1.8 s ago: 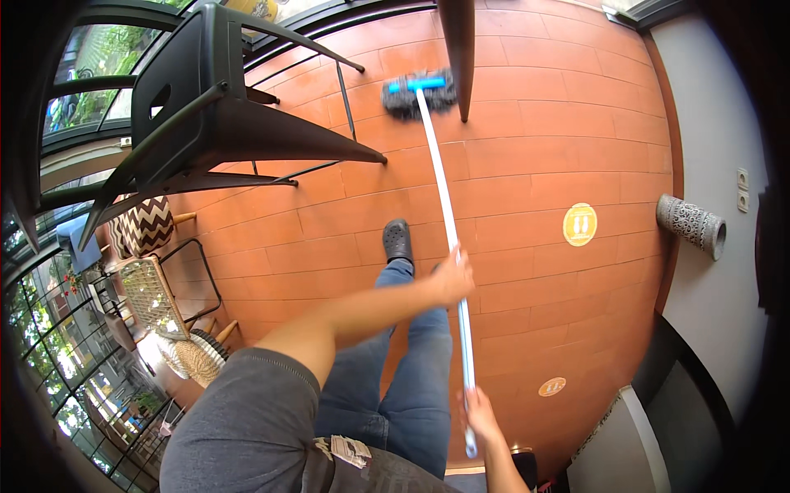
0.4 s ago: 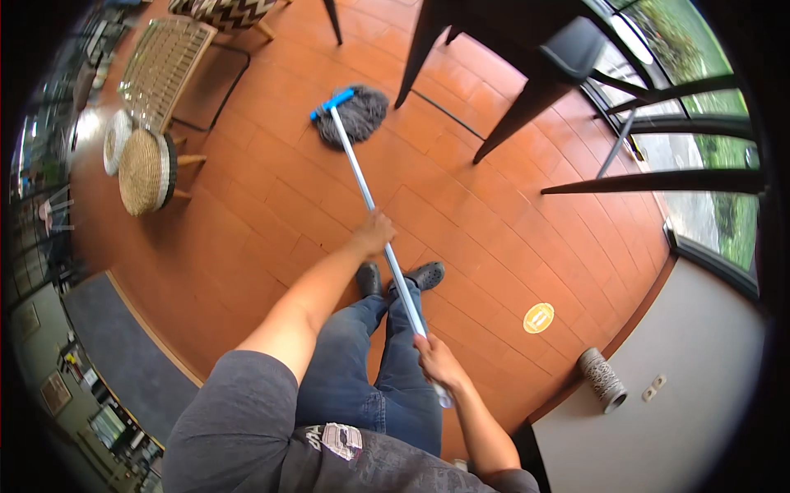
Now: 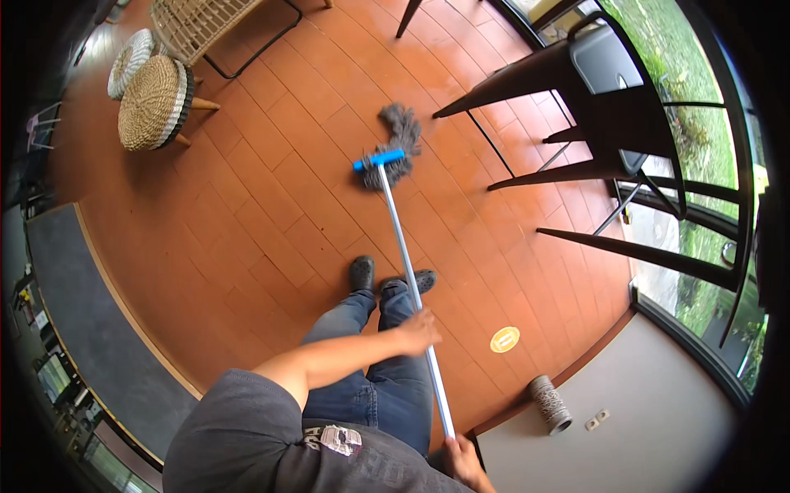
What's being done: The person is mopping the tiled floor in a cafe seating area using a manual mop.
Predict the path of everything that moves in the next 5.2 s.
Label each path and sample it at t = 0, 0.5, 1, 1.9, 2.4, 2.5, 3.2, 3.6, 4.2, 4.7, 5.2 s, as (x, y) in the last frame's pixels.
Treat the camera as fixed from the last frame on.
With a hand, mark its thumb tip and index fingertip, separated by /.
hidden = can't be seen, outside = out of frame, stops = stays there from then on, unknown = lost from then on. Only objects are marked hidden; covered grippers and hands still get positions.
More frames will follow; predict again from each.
string mop with blue clamp and pale handle: (406, 259) (388, 203) (415, 216) (418, 322) (384, 284) (398, 297) (337, 280) (389, 330) (337, 336) (424, 367) (414, 350)
left hand: (426, 342)/(430, 341) (402, 248)/(403, 245) (419, 250)/(421, 249) (464, 383)/(465, 381) (413, 309)/(413, 310) (435, 333)/(435, 333) (359, 291)/(359, 288) (438, 364)/(438, 360) (368, 342)/(368, 339) (466, 399)/(465, 396) (441, 363)/(440, 361)
right hand: (447, 439)/(441, 447) (410, 348)/(402, 351) (419, 354)/(409, 356) (511, 450)/(509, 453) (467, 387)/(471, 393) (489, 406)/(492, 414) (418, 367)/(423, 375) (489, 432)/(490, 436) (424, 414)/(428, 419) (506, 460)/(507, 464) (490, 426)/(490, 431)

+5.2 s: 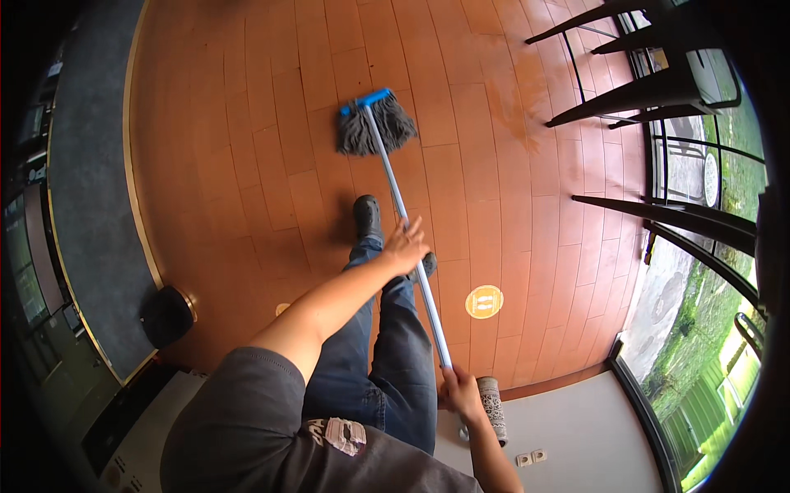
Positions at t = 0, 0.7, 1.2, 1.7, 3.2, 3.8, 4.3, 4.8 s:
string mop with blue clamp and pale handle: (400, 207) (448, 270) (433, 166) (474, 247) (501, 215) (494, 151) (532, 265) (540, 117)
left hand: (418, 255)/(417, 253) (455, 338)/(456, 335) (437, 222)/(434, 219) (473, 331)/(479, 327) (522, 287)/(522, 286) (503, 200)/(501, 201) (540, 347)/(539, 347) (527, 151)/(528, 149)
right hand: (446, 368)/(441, 379) (462, 442)/(454, 443) (446, 342)/(436, 349) (474, 447)/(462, 452) (565, 399)/(555, 406) (542, 322)/(535, 333) (560, 451)/(551, 456) (562, 249)/(554, 257)

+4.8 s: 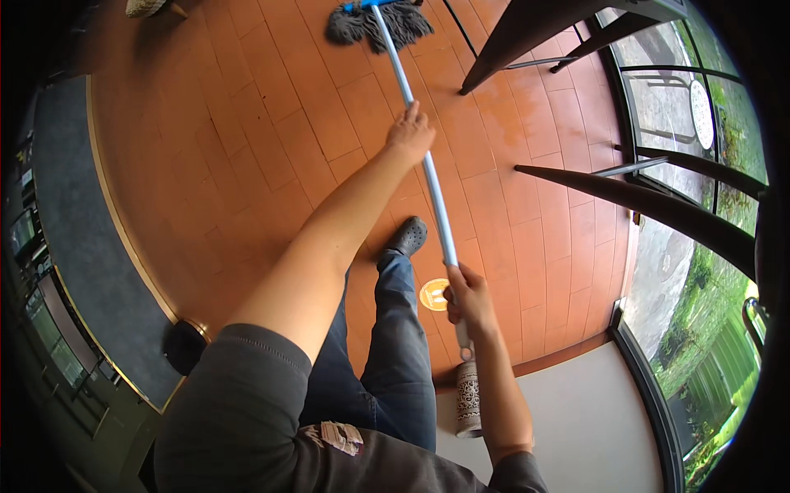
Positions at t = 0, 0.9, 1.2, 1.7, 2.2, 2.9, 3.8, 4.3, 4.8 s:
string mop with blue clamp and pale handle: (411, 105) (469, 248) (495, 257) (479, 256) (361, 247) (301, 285) (300, 312) (248, 326) (359, 331)
left hand: (420, 144)/(423, 139) (456, 316)/(458, 316) (473, 301)/(476, 301) (453, 300)/(462, 294) (389, 296)/(397, 276) (363, 283)/(355, 277) (351, 321)/(347, 312) (283, 321)/(283, 320) (422, 358)/(415, 353)
right hand: (453, 267)/(444, 277) (427, 424)/(419, 420) (423, 416)/(414, 409) (419, 420)/(409, 416) (421, 425)/(422, 426) (453, 417)/(447, 381) (402, 435)/(401, 401) (314, 374)/(313, 356) (480, 454)/(483, 434)

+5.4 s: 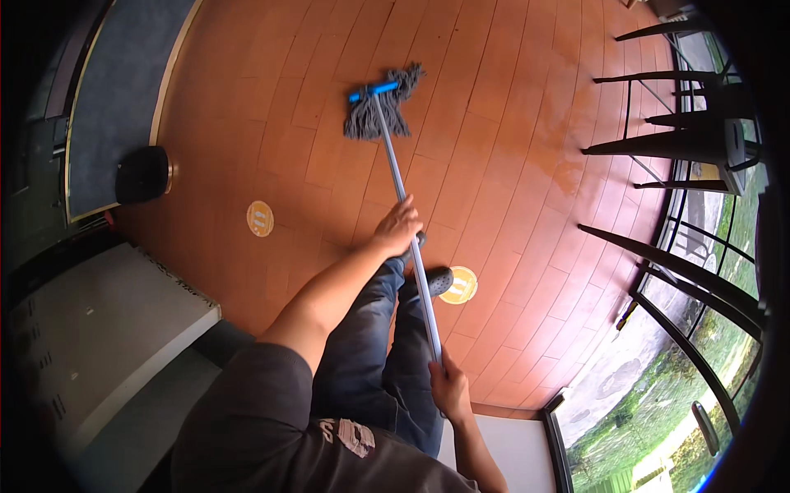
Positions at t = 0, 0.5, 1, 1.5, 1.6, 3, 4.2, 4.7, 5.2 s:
string mop with blue clamp and pale handle: (400, 189) (422, 277) (418, 204) (441, 276) (438, 261) (445, 298) (503, 291) (476, 311) (525, 310)
left hand: (416, 236)/(413, 232) (431, 356)/(434, 354) (421, 246)/(418, 246) (431, 336)/(429, 336) (433, 307)/(430, 308) (411, 327)/(412, 328) (466, 304)/(469, 302) (429, 341)/(430, 336) (481, 325)/(490, 323)
right hand: (436, 365)/(441, 348) (454, 479)/(449, 470) (425, 381)/(435, 364) (416, 459)/(414, 458) (417, 429)/(415, 439) (367, 398)/(357, 406) (430, 369)/(424, 363) (392, 405)/(387, 394) (455, 368)/(445, 367)

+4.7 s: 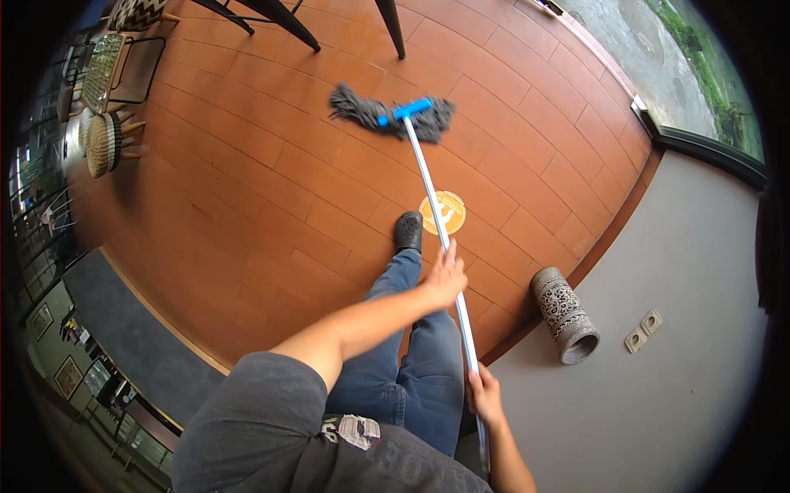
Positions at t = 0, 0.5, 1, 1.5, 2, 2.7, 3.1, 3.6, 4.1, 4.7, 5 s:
string mop with blue clamp and pale handle: (439, 224) (438, 177) (468, 202) (417, 187) (457, 232) (397, 202) (474, 222) (542, 111) (557, 120) (537, 51) (621, 94)
left hand: (454, 286)/(452, 281) (447, 232)/(452, 219) (506, 267)/(492, 251) (432, 169)/(416, 164) (501, 230)/(474, 227) (454, 213)/(431, 204) (503, 239)/(488, 234) (543, 164)/(528, 141) (550, 170)/(539, 162) (525, 110)/(518, 101) (614, 160)/(597, 153)
right hand: (471, 372)/(465, 366) (456, 301)/(451, 309) (530, 339)/(517, 327) (468, 353)/(467, 336) (538, 397)/(541, 408) (447, 373)/(447, 378) (524, 403)/(517, 414) (590, 255)/(592, 270) (610, 280)/(621, 289) (604, 201)/(620, 208) (688, 264)/(695, 280)

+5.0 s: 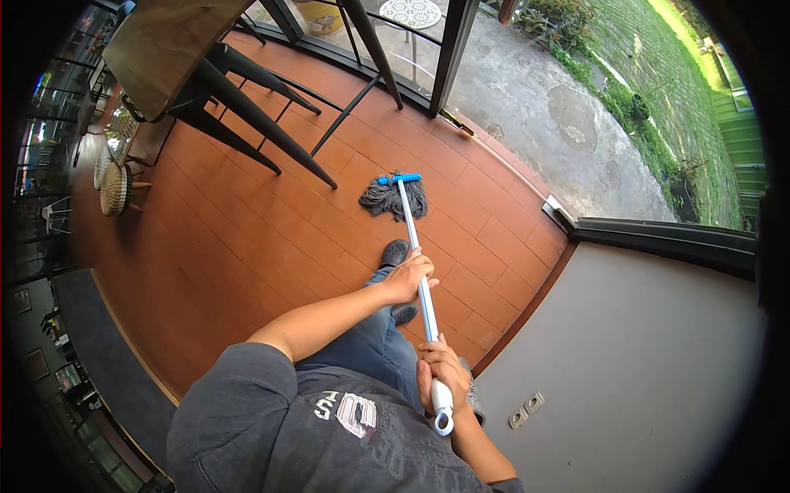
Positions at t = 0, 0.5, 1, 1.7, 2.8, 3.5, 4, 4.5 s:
string mop with blue clamp and pale handle: (415, 244) (406, 175) (458, 241) (477, 205) (540, 276) (518, 256) (499, 284) (478, 223)
left hand: (436, 284)/(424, 279) (412, 208)/(406, 203) (470, 284)/(457, 283) (473, 230)/(470, 229) (516, 295)/(518, 293) (488, 260)/(490, 257) (484, 312)/(479, 305) (465, 236)/(460, 234)
right hand: (419, 360)/(425, 371) (399, 272)/(403, 278) (478, 372)/(477, 381) (499, 311)/(497, 317) (535, 408)/(528, 412) (509, 374)/(503, 376) (532, 429)/(525, 432) (501, 347)/(497, 355)

